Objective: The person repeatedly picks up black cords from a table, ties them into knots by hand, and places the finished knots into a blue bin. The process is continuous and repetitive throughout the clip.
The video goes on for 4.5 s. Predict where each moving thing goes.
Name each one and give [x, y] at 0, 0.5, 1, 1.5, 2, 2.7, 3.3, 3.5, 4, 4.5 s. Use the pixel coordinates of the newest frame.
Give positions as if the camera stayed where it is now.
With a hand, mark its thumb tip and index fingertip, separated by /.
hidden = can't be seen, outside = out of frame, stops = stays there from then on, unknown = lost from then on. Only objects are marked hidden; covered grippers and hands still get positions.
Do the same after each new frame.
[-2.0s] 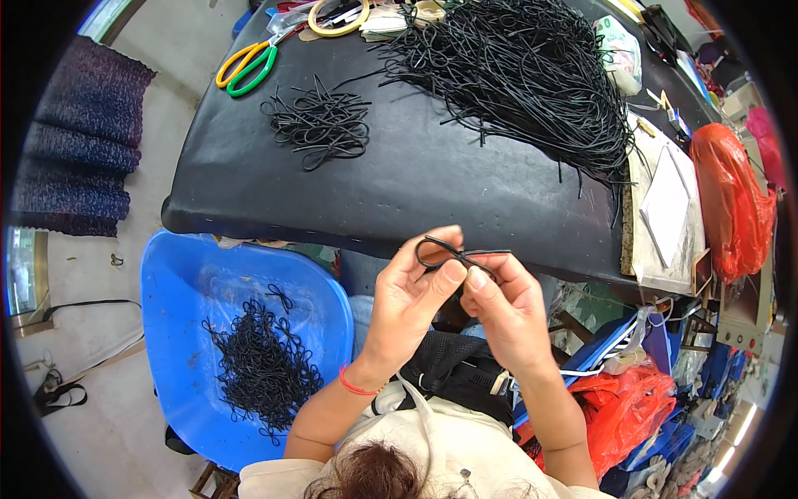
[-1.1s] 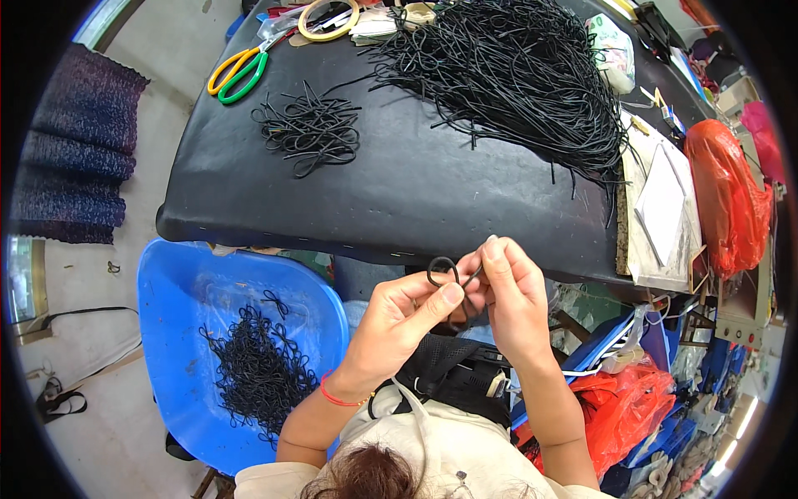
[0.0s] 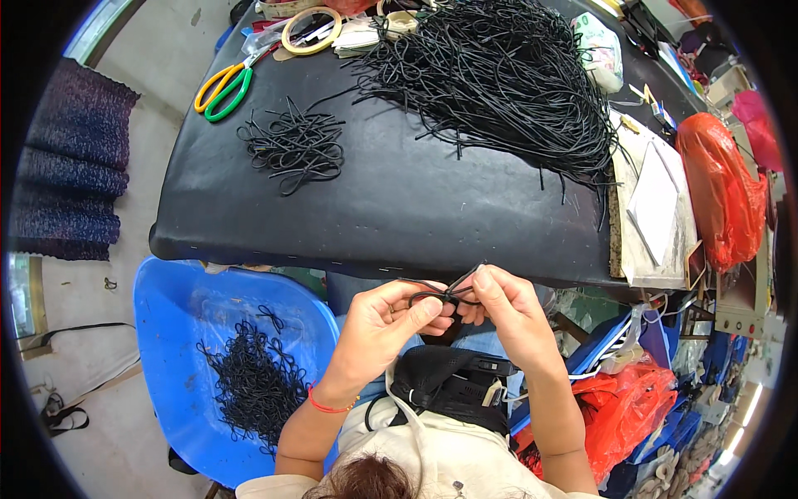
black cord: [448, 293] [446, 300] [455, 311] [449, 286] [343, 191] hidden hidden hidden hidden hidden
black cord: hidden hidden hidden hidden hidden [508, 164] [428, 229] [418, 238] [409, 272] [424, 258]
left hand: [435, 301]/[445, 288] [436, 305]/[439, 294] [457, 325]/[458, 315] [423, 291]/[440, 278] [346, 202]/[345, 195] [419, 243]/[420, 222] [425, 258]/[438, 252] [412, 246]/[424, 235] [399, 278]/[403, 269] [413, 274]/[424, 255]
right hand: [469, 282]/[461, 294] [456, 310]/[450, 302] [467, 287]/[470, 306] [480, 267]/[457, 290] [499, 207]/[499, 197] [518, 179]/[515, 169] [474, 230]/[475, 215] [441, 257]/[436, 241] [481, 274]/[479, 252] [448, 268]/[443, 252]

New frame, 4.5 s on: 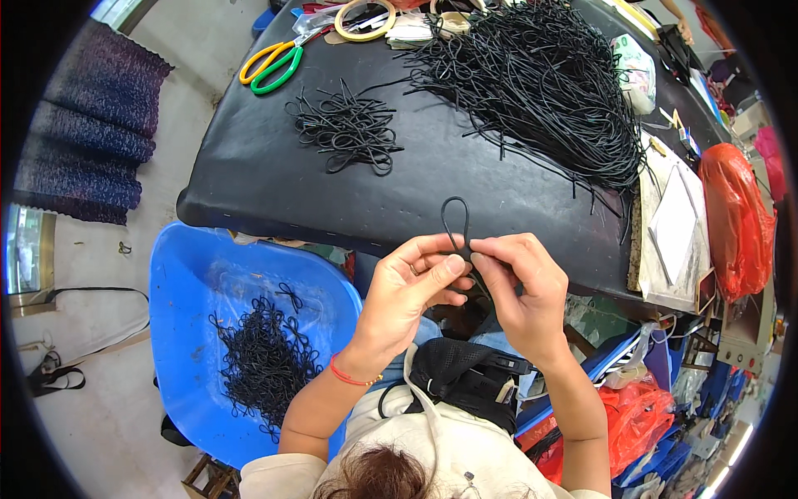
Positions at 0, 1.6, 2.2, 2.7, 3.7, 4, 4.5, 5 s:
black cord: [464, 247] [473, 256] [468, 264] [480, 291] [475, 276] [494, 272] [495, 328] [484, 413]
left hand: [452, 262]/[462, 245] [458, 264]/[466, 248] [464, 280]/[450, 254] [475, 306]/[477, 292] [476, 295]/[481, 283] [486, 296]/[482, 286] [493, 346]/[494, 336] [468, 429]/[484, 415]
right hand: [486, 259]/[484, 243] [476, 296]/[466, 280] [476, 262]/[487, 256] [486, 250]/[491, 256] [489, 252]/[486, 258] [487, 273]/[495, 279] [505, 325]/[506, 327] [514, 402]/[507, 402]

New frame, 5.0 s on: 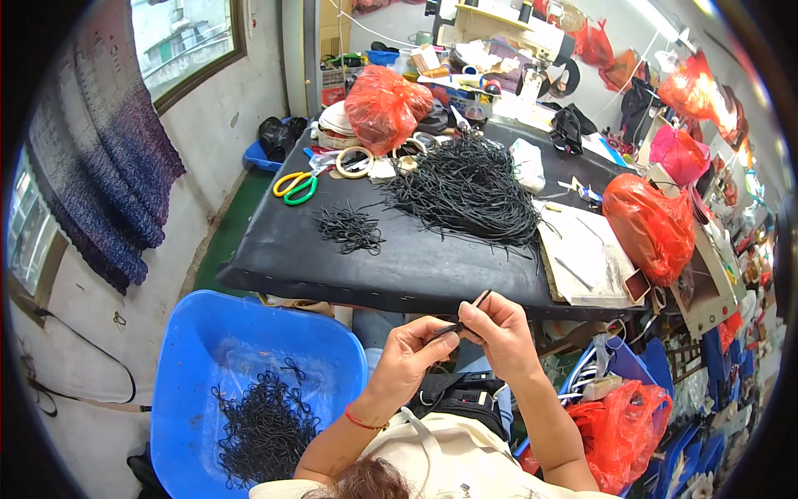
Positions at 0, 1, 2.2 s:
black cord: [458, 326] [437, 316] [460, 305]
left hand: [452, 338]/[459, 330] [428, 318]/[433, 319] [460, 300]/[467, 303]
right hand: [468, 306]/[468, 321] [447, 327]/[440, 325] [472, 286]/[468, 294]

